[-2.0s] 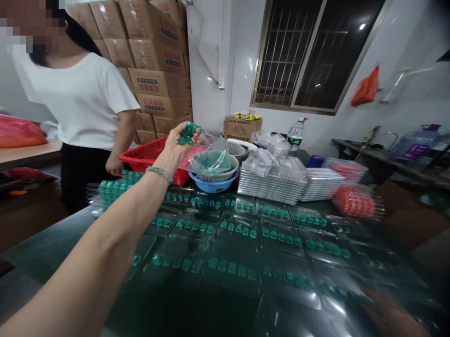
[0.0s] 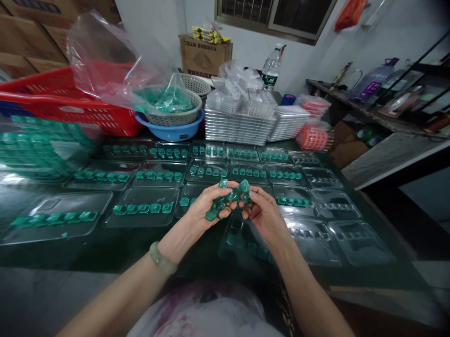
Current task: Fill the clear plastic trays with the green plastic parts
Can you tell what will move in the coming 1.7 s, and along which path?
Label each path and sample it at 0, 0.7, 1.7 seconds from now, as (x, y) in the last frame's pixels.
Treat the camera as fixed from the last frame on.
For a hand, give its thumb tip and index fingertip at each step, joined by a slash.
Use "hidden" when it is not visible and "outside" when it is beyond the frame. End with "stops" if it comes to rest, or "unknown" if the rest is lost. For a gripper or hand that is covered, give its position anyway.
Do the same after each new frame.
handful of green plastic parts: (225, 199) (228, 196) (198, 214)
small bunch of green plastic parts: hidden (247, 197) (280, 203)
left hand: (231, 190)/(238, 186) (229, 180)/(237, 181) (209, 203)/(210, 203)
right hand: (252, 193)/(247, 190) (253, 192)/(248, 189) (281, 199)/(280, 196)

